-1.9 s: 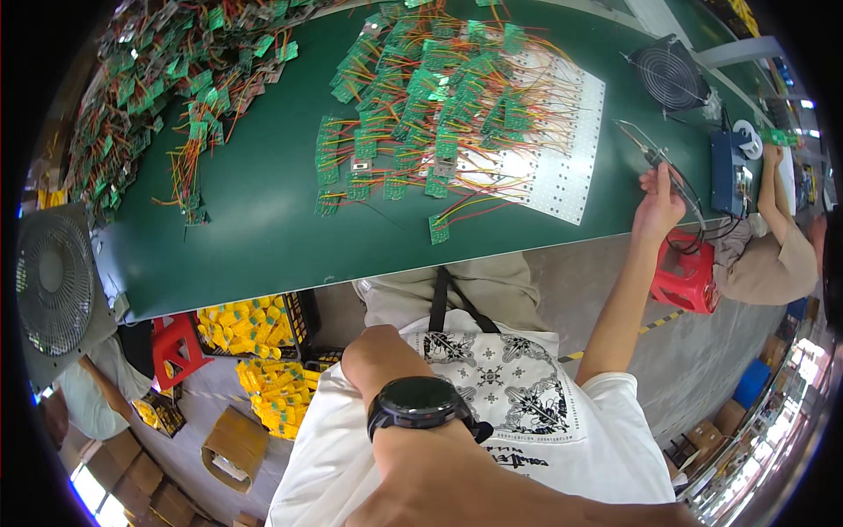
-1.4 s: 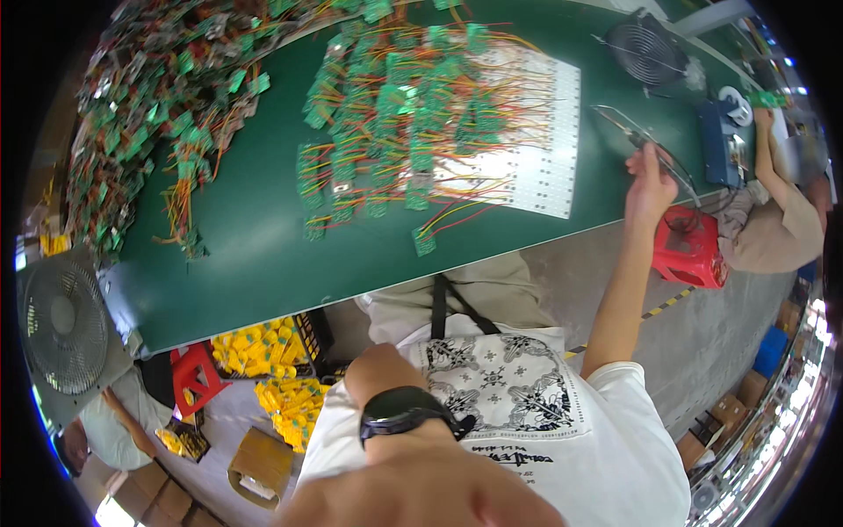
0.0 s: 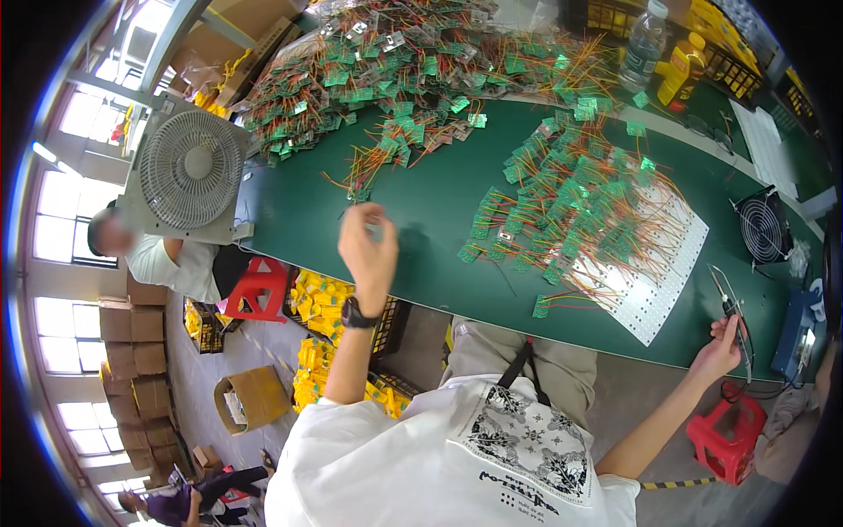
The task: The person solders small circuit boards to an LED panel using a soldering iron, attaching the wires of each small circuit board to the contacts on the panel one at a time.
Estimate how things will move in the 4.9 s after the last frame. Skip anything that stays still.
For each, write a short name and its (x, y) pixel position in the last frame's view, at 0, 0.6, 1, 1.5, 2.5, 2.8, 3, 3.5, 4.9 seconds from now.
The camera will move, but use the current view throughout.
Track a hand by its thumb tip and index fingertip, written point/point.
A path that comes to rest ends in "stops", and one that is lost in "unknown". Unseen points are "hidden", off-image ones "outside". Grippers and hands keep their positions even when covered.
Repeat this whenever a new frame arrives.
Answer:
soldering iron with solder feed tube: (730, 308) (729, 305) (731, 303) (733, 310) (704, 325) stops
small green circuit board with wires: (357, 196) (356, 223) (384, 234) (447, 261) hidden hidden hidden hidden hidden
left hand: (383, 217)/(378, 210) (350, 214)/(353, 210) (369, 222)/(372, 212) (445, 226)/(448, 214) (634, 288)/(646, 285) (630, 290)/(644, 284) (632, 289)/(645, 282) (633, 288)/(645, 283) (633, 291)/(640, 286)
right hand: (734, 319)/(734, 313) (733, 317)/(733, 310) (735, 316)/(734, 308) (737, 321)/(738, 317) (709, 327)/(713, 317) (703, 329)/(711, 318) stops

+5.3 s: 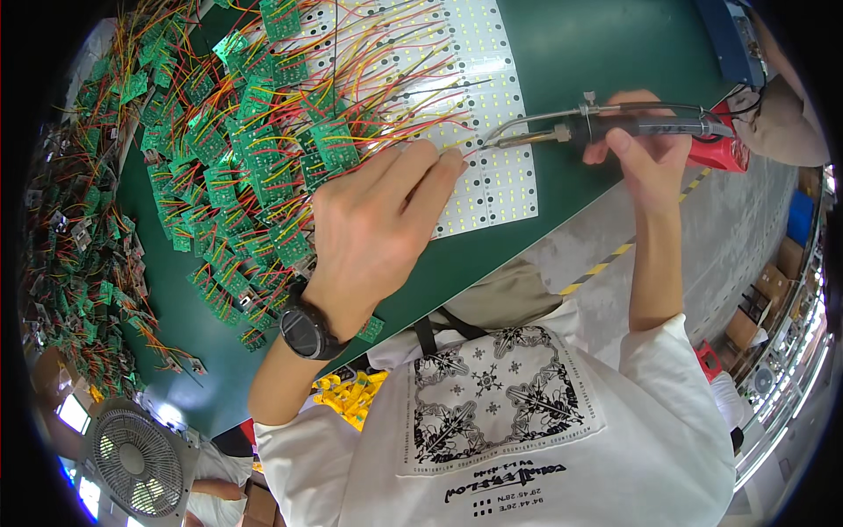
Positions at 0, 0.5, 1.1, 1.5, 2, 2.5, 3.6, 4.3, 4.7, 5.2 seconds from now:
soldering iron with solder feed tube: (599, 128) (598, 129) (625, 100) (617, 55) (621, 51) (619, 48) (633, 66) (617, 72) (610, 81) (608, 82)
white LED panel: (443, 99) (443, 99) (443, 99) (404, 103) (423, 57) stops
left hand: (439, 183)/(448, 159) (439, 178)/(447, 159) (440, 191)/(447, 156) (525, 294)/(491, 232) (341, 301)/(315, 298) (200, 371)/(195, 373) (423, 202)/(419, 193) (450, 143)/(453, 124) (442, 145)/(448, 129) (444, 147)/(447, 129)
right hand: (610, 134)/(611, 105) (607, 134)/(608, 105) (628, 104)/(621, 78) (633, 64)/(629, 51) (642, 64)/(630, 49) (640, 63)/(628, 48) (652, 78)/(641, 60) (629, 73)/(618, 54) (621, 80)/(613, 61) (620, 81)/(613, 59)

